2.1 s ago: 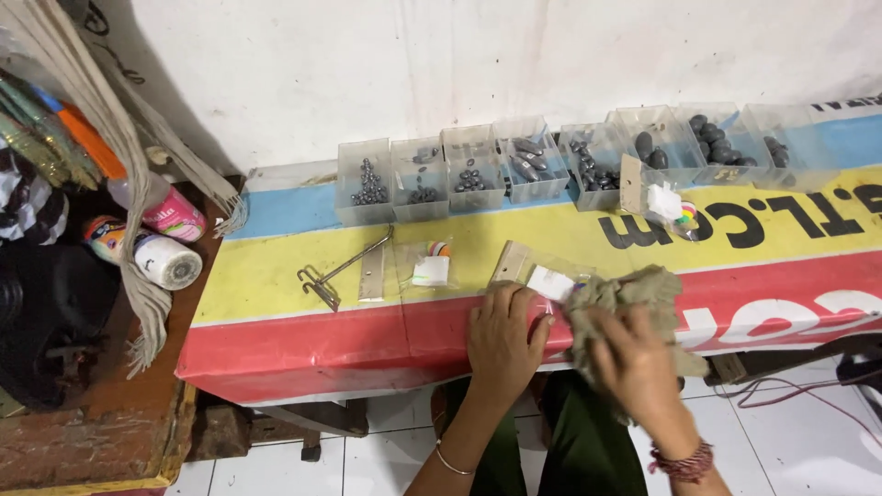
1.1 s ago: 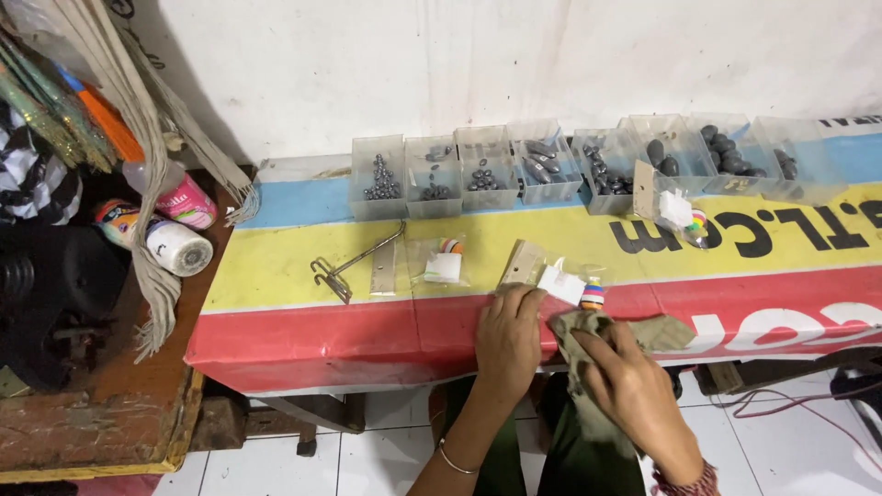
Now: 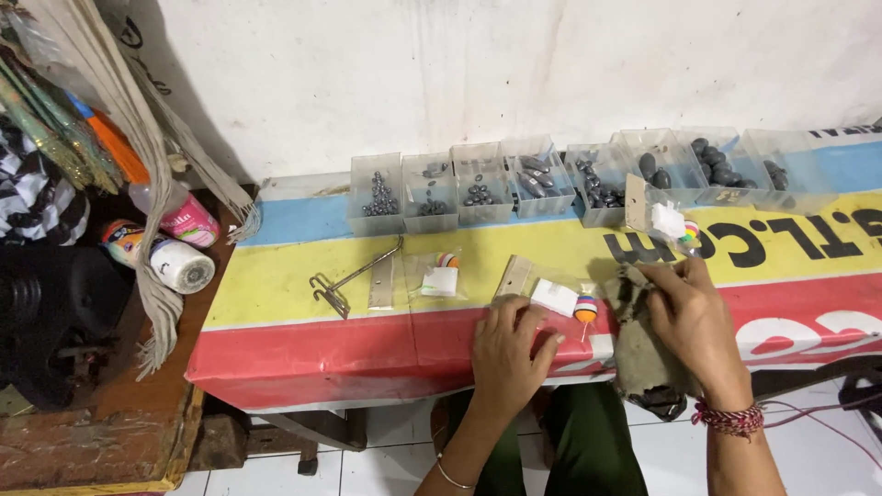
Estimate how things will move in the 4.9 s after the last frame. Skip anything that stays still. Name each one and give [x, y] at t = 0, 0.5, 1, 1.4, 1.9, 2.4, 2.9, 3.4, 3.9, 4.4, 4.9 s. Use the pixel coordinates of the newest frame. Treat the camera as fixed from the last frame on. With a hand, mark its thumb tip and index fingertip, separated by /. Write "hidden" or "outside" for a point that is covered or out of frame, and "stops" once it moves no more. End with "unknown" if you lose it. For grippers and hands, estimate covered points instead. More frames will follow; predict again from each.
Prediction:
olive-green cloth rag: [645, 342] [628, 335] [648, 324] [651, 324] [653, 324] [672, 331] [611, 336] [632, 330] [624, 347] [586, 345] [634, 349]
clear packet with striped fishing float and cardboard header: [550, 295] [548, 296] [529, 264] [523, 246] stops
clear packet with striped fishing float and cardboard header: [420, 278] [420, 278] [420, 278] [420, 278] [494, 318] [554, 351] [574, 361] [571, 344] [569, 343] [569, 357] [563, 342]
left hand: [556, 336]/[542, 319] [552, 332]/[535, 315] [543, 288]/[523, 266] [487, 266]/[457, 250] [464, 304]/[455, 273] [514, 306]/[511, 288] [541, 324]/[546, 282] [544, 313]/[547, 278] [533, 302]/[540, 272] stops
right hand: [657, 293]/[644, 265] [614, 293]/[603, 275] [670, 290]/[664, 267] [681, 292]/[679, 268] [682, 292]/[682, 269] [689, 292]/[695, 281] [565, 326]/[554, 310] [622, 294]/[617, 273] [602, 317]/[588, 294] [569, 333]/[548, 321] [617, 313]/[603, 293]

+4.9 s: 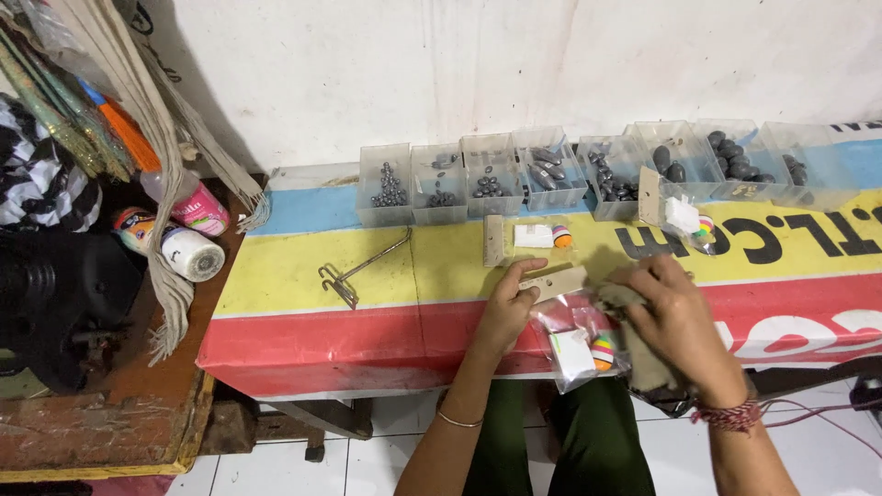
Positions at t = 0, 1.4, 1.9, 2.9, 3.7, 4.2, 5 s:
olive-green cloth rag: [642, 342] [675, 334] [647, 346] [562, 374] [612, 380] [625, 353] [632, 336]
clear packet with striped fishing float and cardboard header: [571, 332] [567, 305] [561, 306] [561, 297] [563, 304] stops
left hand: [534, 292]/[542, 261] [527, 280]/[534, 258] [527, 282]/[529, 257] [527, 281]/[531, 256] [526, 278]/[526, 257] [520, 279]/[524, 253] [524, 278]/[529, 250]
right hand: [626, 305]/[612, 285] [690, 314]/[682, 278] [639, 332]/[633, 298] [573, 350]/[563, 323] [649, 348]/[634, 307] [628, 316]/[604, 296] [609, 294]/[591, 275]

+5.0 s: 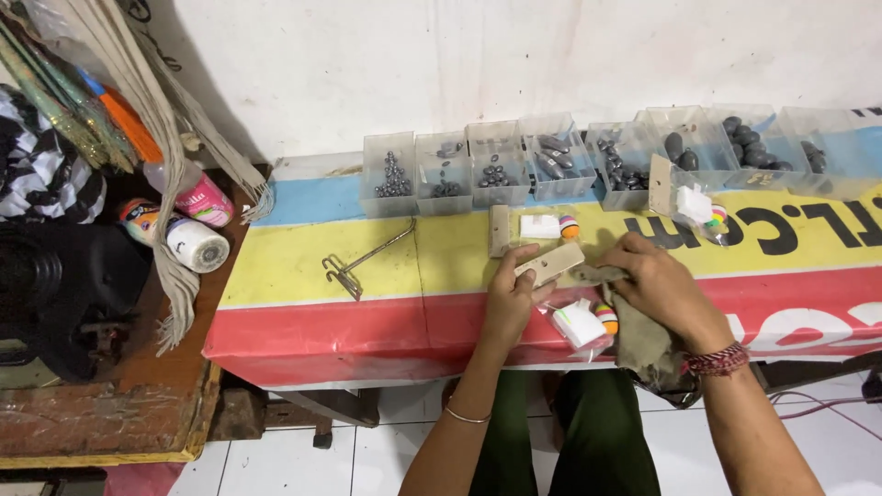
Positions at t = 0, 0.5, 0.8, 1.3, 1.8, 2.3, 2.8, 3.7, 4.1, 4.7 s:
olive-green cloth rag: [638, 331] [669, 322] [671, 323] [625, 349] [664, 351] [662, 353] [649, 348] [588, 357] [568, 347] [653, 353]
clear packet with striped fishing float and cardboard header: [571, 303] [570, 299] [572, 298] [569, 302] [587, 313] [602, 276] [573, 284] [566, 276] [577, 273] [574, 288]
left hand: [527, 272]/[533, 244] [527, 268]/[531, 248] [530, 267]/[534, 250] [528, 272]/[538, 255] [562, 276]/[568, 256] [574, 269]/[585, 275] [549, 320]/[546, 325] [540, 325]/[529, 287] [526, 327]/[519, 276] [533, 325]/[555, 311]
right hand: [615, 287]/[596, 269] [685, 278]/[682, 255] [692, 279]/[690, 257] [641, 342]/[634, 322] [691, 328]/[697, 299] [690, 332]/[697, 306] [674, 328]/[672, 298] [579, 325]/[563, 306] [541, 293]/[541, 299] [684, 304]/[680, 277]

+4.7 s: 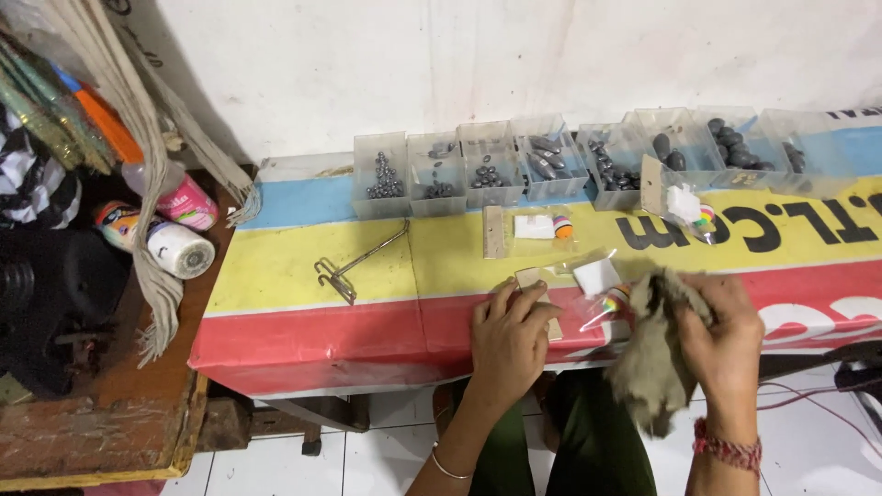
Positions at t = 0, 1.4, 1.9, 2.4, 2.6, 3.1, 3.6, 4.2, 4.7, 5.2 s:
olive-green cloth rag: [655, 353] [623, 316] [627, 330] [658, 334] [635, 323] [637, 324] [638, 320] [630, 329] [576, 338] [574, 342]
left hand: [536, 327]/[557, 313] [559, 328]/[559, 306] [559, 329]/[562, 305] [554, 331]/[560, 305] [552, 328]/[560, 305] [555, 326]/[560, 304] [553, 326]/[556, 303] [550, 327]/[544, 300] [542, 331]/[538, 306] [554, 329]/[535, 310]
right hand: [684, 304]/[680, 278] [597, 300]/[586, 274] [636, 292]/[630, 272] [683, 287]/[689, 270] [624, 283]/[610, 255] [640, 294]/[622, 262] [650, 294]/[637, 266] [653, 306]/[658, 281] [559, 298]/[544, 280] [559, 314]/[548, 297]

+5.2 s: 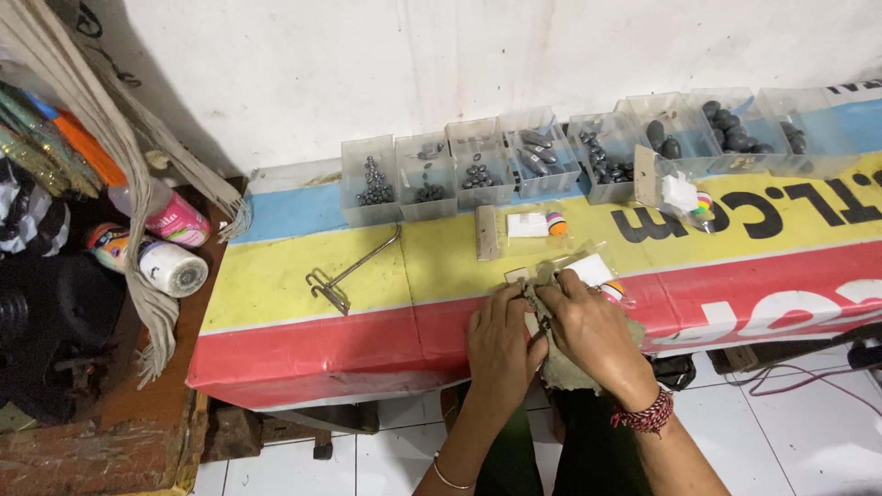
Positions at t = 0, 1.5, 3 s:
olive-green cloth rag: [572, 342] [621, 339] [619, 340]
left hand: [550, 331]/[530, 312] [614, 326]/[597, 291] [613, 327]/[598, 296]
right hand: [556, 314]/[544, 297] [625, 315]/[614, 286] [619, 309]/[609, 282]

